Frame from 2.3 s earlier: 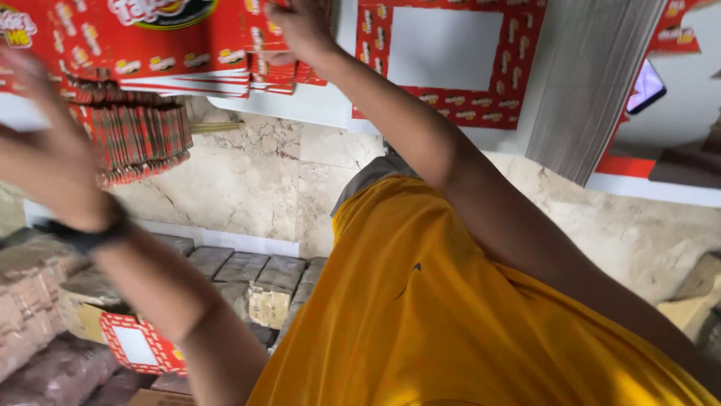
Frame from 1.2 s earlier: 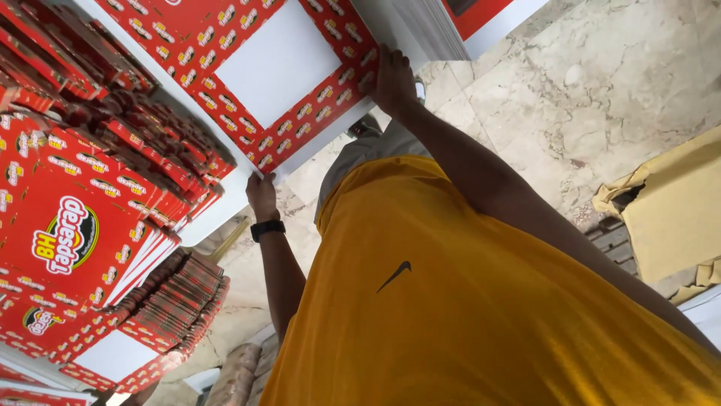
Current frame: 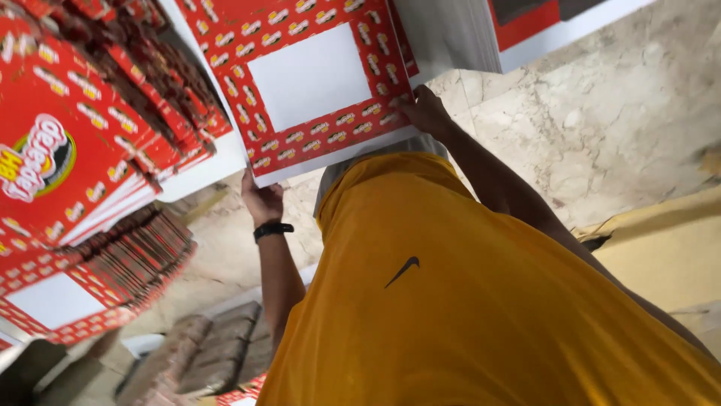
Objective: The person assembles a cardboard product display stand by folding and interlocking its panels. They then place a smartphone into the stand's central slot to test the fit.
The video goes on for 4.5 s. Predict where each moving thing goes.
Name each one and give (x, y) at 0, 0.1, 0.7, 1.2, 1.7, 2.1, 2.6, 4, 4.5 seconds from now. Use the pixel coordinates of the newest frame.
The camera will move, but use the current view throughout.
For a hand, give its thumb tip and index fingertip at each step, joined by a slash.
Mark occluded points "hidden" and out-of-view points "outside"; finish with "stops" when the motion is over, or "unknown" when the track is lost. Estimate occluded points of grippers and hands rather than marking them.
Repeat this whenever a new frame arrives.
red printed die-cut cardboard sheets: (302, 65) (304, 74) (333, 124) (325, 129) (319, 105) (313, 81) (312, 70) (316, 101) (330, 105)
left hand: (243, 164)/(260, 163) (259, 172)/(271, 171) (324, 143)/(329, 153) (311, 145)/(319, 156) (327, 152)/(333, 167) (389, 126)/(372, 124) (390, 127)/(391, 59) (386, 119)/(373, 65) (264, 158)/(256, 160)
right hand: (390, 99)/(407, 98) (385, 101)/(404, 99) (339, 135)/(330, 88) (335, 137)/(314, 90) (355, 114)/(350, 90) (423, 109)/(418, 117) (434, 104)/(418, 112) (409, 107)/(418, 116) (419, 114)/(438, 93)

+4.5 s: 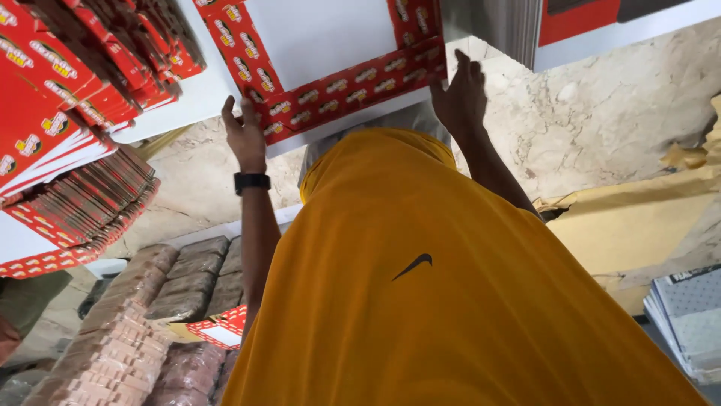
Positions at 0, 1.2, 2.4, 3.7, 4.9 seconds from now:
red printed die-cut cardboard sheets: (329, 47) outside (359, 21) (366, 23) (311, 55)
left hand: (241, 101)/(231, 99) (271, 60)/(258, 76) (325, 101)/(325, 115) (315, 94)/(311, 111) (219, 125)/(250, 138)
right hand: (431, 75)/(457, 51) (266, 59)/(288, 59) (308, 102)/(332, 89) (318, 98)/(333, 78) (349, 83)/(361, 74)

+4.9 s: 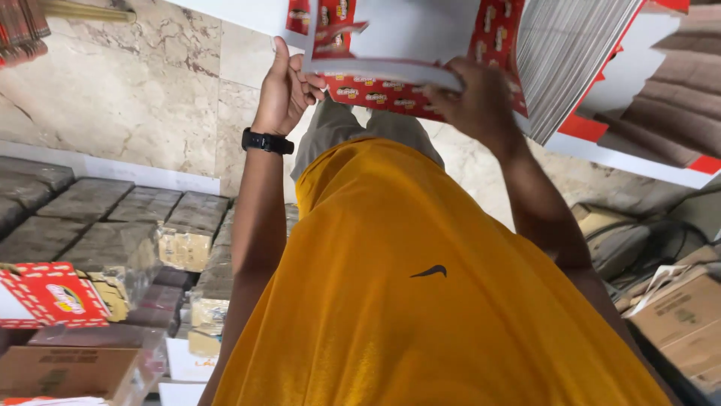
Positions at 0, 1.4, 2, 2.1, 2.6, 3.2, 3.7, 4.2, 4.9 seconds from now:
red printed die-cut cardboard sheets: (411, 43) (404, 9) (410, 33) (407, 35) (391, 36) (392, 36) (394, 18) (393, 10) (402, 1)
left hand: (277, 40)/(297, 72) (312, 23)/(311, 31) (365, 67)/(360, 70) (369, 65)/(366, 85) (363, 70)/(360, 90) (428, 99)/(457, 51) (415, 100)/(446, 47) (409, 100)/(443, 46) (415, 92)/(449, 43)
right hand: (428, 84)/(438, 84) outside (372, 74)/outside (371, 75)/outside (365, 71)/outside (461, 109)/(445, 110) (473, 110)/(440, 103) (471, 118)/(438, 101) (460, 107)/(438, 107)

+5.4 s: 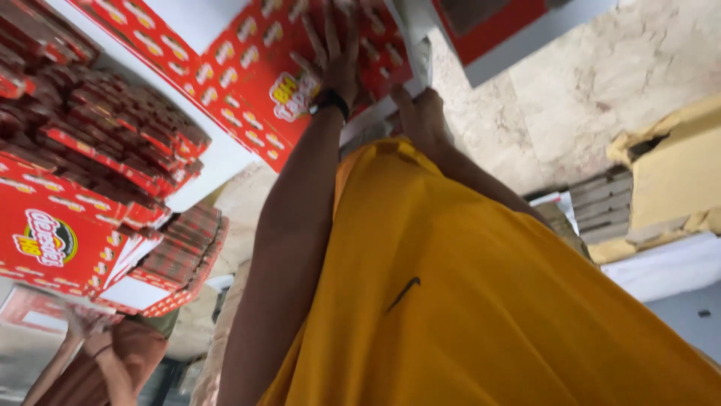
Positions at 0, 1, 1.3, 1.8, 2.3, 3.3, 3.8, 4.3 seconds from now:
red printed die-cut cardboard sheets: (270, 62) (265, 71) (272, 74) (282, 80) (278, 81) (280, 74) (281, 84) (281, 84)
left hand: (367, 64)/(356, 13) (347, 80)/outside (358, 53)/outside (371, 58)/outside (383, 52)/outside (389, 55)/outside (371, 43)/(312, 3) (365, 42)/(318, 4)
right hand: (395, 92)/(392, 115) (403, 93)/(390, 65) (399, 87)/(373, 64) (388, 70)/(403, 67) (348, 2)/outside outside/(354, 9) (343, 6)/(348, 25) (351, 13)/(351, 14)

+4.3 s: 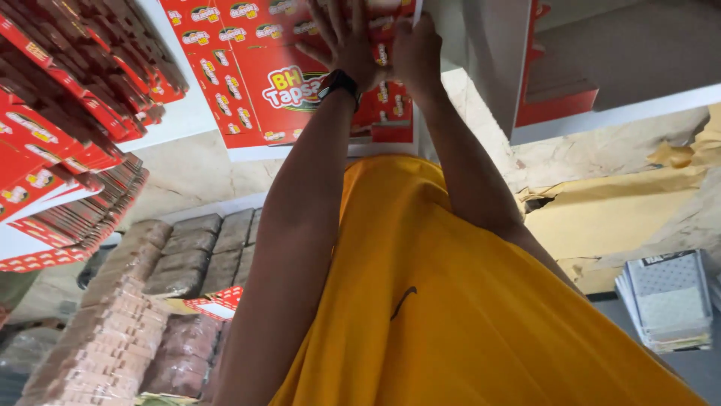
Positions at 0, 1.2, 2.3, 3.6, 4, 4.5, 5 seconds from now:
red printed die-cut cardboard sheets: (293, 62) (295, 44) (319, 63) (322, 65) (325, 61) (333, 61) (328, 68)
left hand: (388, 53)/outside (213, 43)/(162, 22) (221, 54)/(218, 50) (199, 25)/(212, 49) (204, 28)/(211, 37) (238, 44)/(231, 50) (239, 88)/(228, 85)
right hand: (396, 25)/(394, 25) (403, 23)/(421, 13) (420, 37)/outside (219, 61)/(246, 85) (223, 56)/(244, 85) (249, 42)/(262, 68) (237, 103)/(272, 118)

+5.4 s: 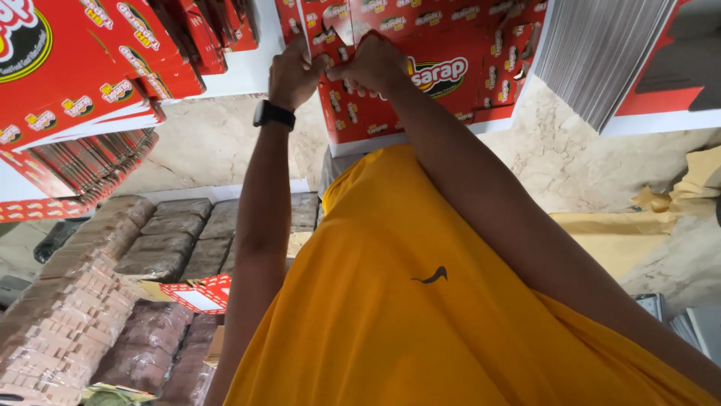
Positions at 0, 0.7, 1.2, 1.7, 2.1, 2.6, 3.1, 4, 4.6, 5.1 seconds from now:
red printed die-cut cardboard sheets: (422, 51) (424, 57) (411, 30) (412, 42) (420, 75) (414, 45) (420, 32) (421, 22) (406, 33) (424, 50)
left hand: (325, 55)/(312, 55) (327, 63)/(319, 53) outside/(303, 25) (327, 37)/(305, 56) (317, 94)/(311, 108) (335, 100)/(318, 108) (335, 100)/(325, 106) (340, 114)/(334, 123) (362, 111)/(356, 120) (370, 114)/(353, 123)
right hand: (326, 70)/(354, 90) (328, 62)/(350, 84) (336, 13)/(344, 44) (331, 24)/(343, 45) (364, 44)/(366, 62) (353, 107)/(375, 105) (356, 107)/(376, 113) (357, 96)/(374, 109) (369, 113)/(395, 115) (397, 109)/(399, 117)

